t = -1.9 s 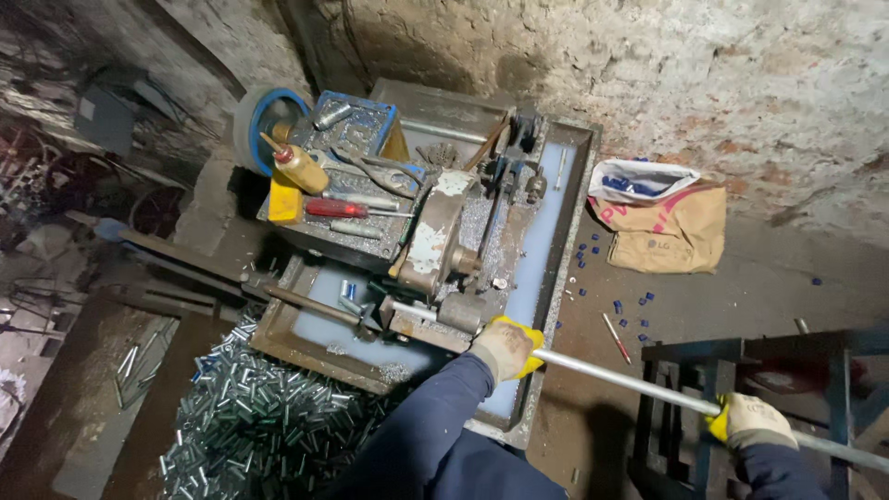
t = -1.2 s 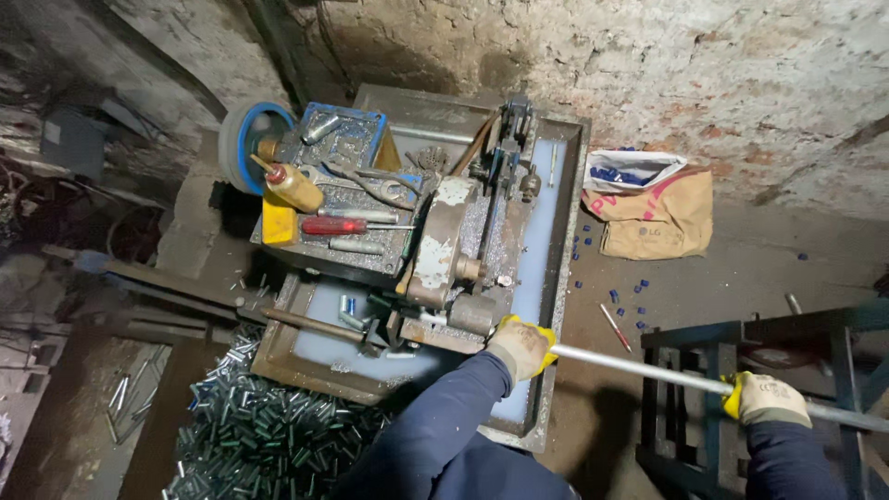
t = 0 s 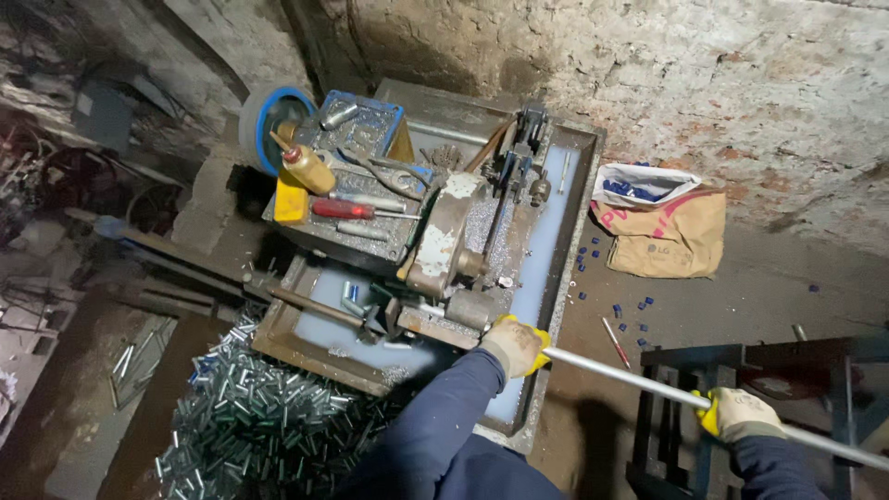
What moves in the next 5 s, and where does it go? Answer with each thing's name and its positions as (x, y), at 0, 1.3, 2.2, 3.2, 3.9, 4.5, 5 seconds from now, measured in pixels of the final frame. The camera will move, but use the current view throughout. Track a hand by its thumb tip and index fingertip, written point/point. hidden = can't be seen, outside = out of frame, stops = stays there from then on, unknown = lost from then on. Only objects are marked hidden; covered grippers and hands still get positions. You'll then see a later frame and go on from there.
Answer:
right hand: (698, 412)/(709, 410) (731, 428)/(740, 425) (720, 425)/(732, 420) (680, 394)/(703, 414) (689, 409)/(707, 402) (747, 427)/(748, 410) (714, 426)/(724, 421)

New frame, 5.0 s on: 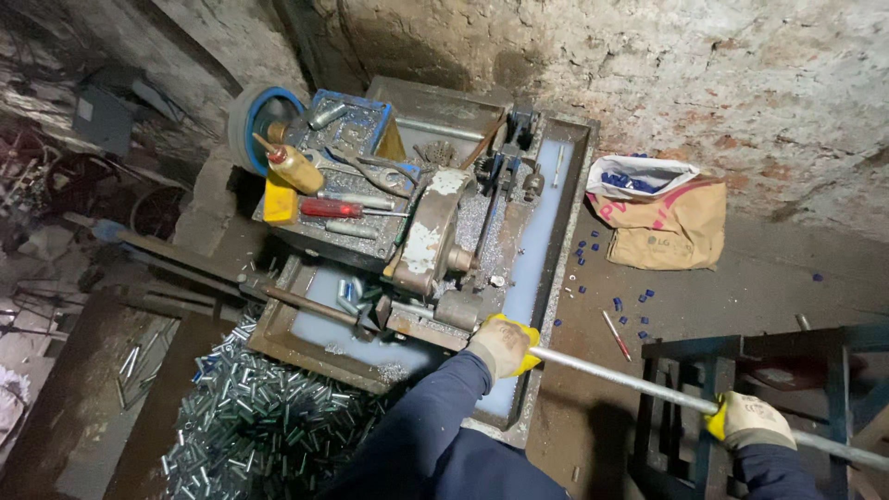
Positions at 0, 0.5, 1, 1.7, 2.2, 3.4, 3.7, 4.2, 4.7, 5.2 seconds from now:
right hand: (708, 416)/(718, 411) (709, 408)/(722, 408) (711, 408)/(724, 404) (682, 396)/(695, 400) (689, 402)/(712, 398) (708, 418)/(719, 404) (708, 407)/(719, 405) (707, 406)/(719, 403) (706, 401)/(716, 383) (674, 388)/(690, 404)

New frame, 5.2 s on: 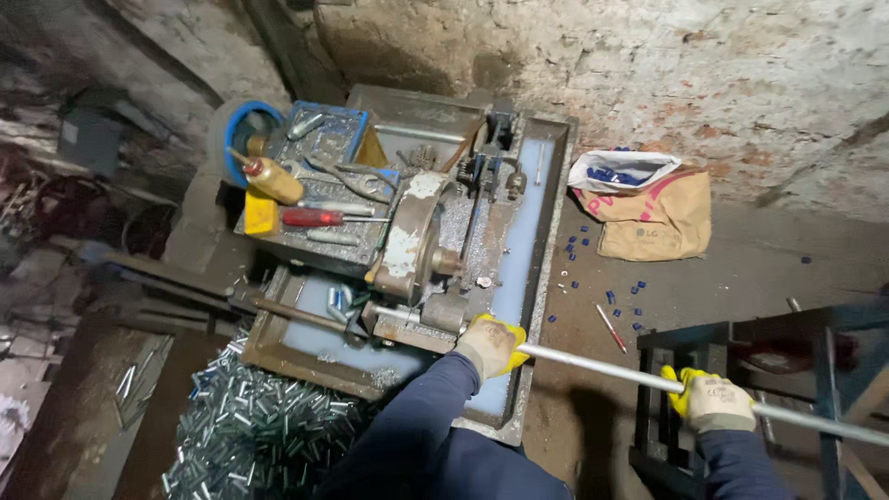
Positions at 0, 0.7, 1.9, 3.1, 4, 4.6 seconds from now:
long silver metal rod: (631, 375) (632, 368) (631, 377) (653, 370) (647, 376) (637, 359)
right hand: (664, 381)/(681, 396) (677, 392)/(696, 383) (689, 404)/(712, 398) (693, 392)/(704, 371) (684, 397)/(698, 387) (688, 382)/(698, 368)

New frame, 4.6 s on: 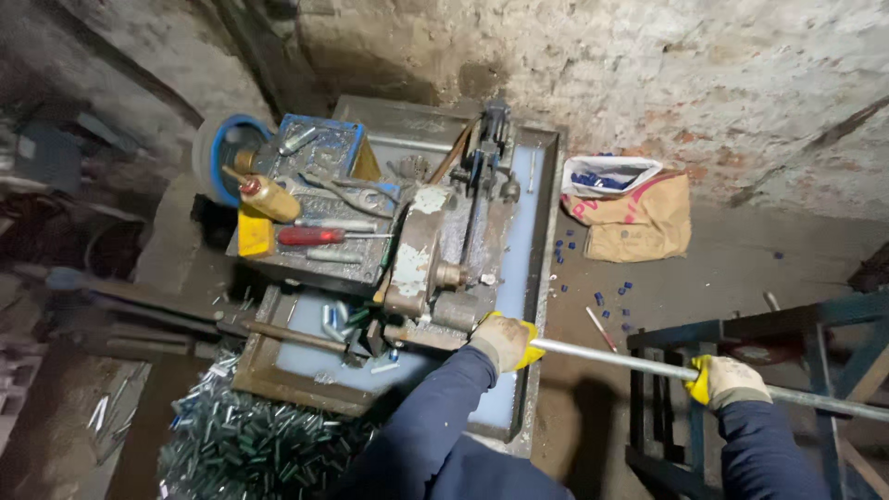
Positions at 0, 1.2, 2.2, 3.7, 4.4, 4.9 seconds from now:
long silver metal rod: (639, 364) (639, 380) (638, 385) (639, 378) (640, 384) (642, 376)
left hand: (544, 353)/(525, 346) (541, 368)/(524, 358) (536, 370)/(521, 364) (536, 363)/(522, 356) (537, 369)/(520, 364) (540, 363)/(524, 356)
right hand: (687, 384)/(694, 369) (746, 410)/(756, 401) (743, 413)/(746, 410) (710, 398)/(718, 393) (676, 385)/(703, 403) (688, 393)/(698, 392)

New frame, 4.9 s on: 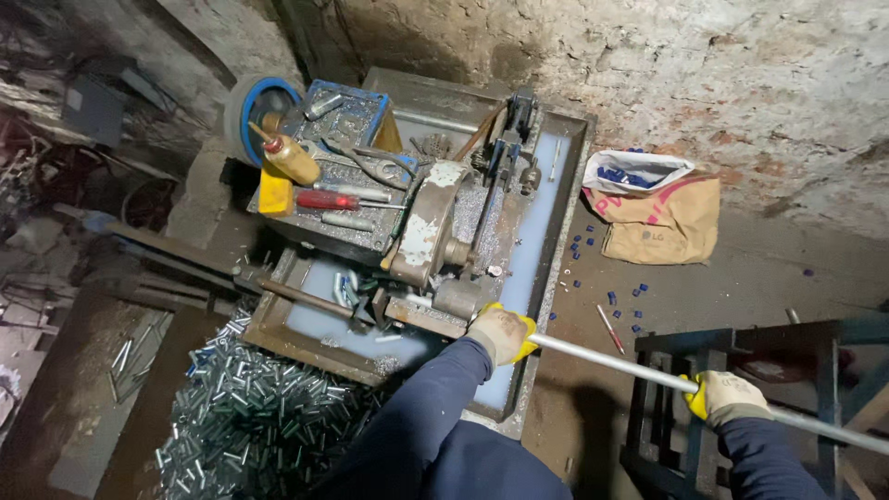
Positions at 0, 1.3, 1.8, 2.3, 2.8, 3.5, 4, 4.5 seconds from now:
right hand: (686, 393)/(697, 393) (707, 408)/(716, 401) (692, 398)/(709, 395) (701, 403)/(707, 395) (687, 375)/(707, 381) (676, 399)/(695, 396) (675, 388)/(688, 387) (714, 403)/(715, 383)

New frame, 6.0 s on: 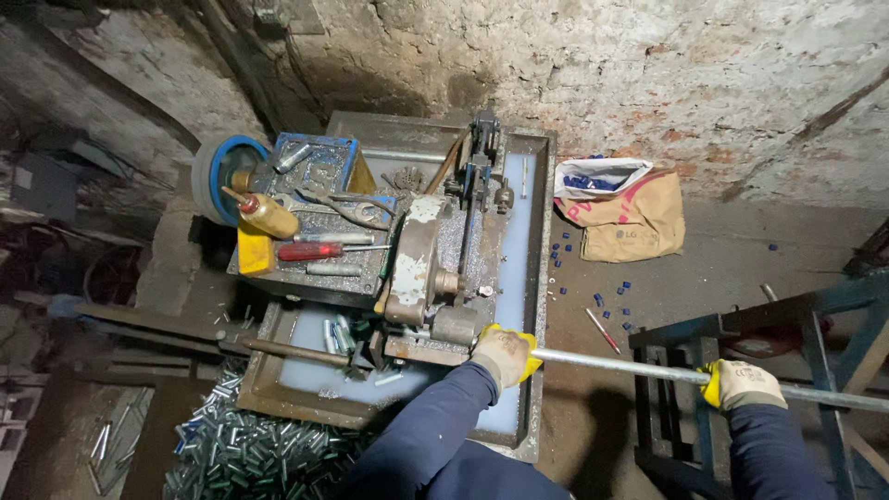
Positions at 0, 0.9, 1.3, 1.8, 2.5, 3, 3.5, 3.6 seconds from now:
long silver metal rod: (639, 368) (647, 384) (640, 368) (641, 355) (639, 376) (643, 374) stops
right hand: (704, 384)/(712, 377) (682, 401)/(699, 393) (685, 386)/(700, 375) (689, 372)/(699, 365) (723, 398)/(725, 389) (697, 392)/(716, 385) (708, 389)/(716, 386) (707, 389)/(716, 385)

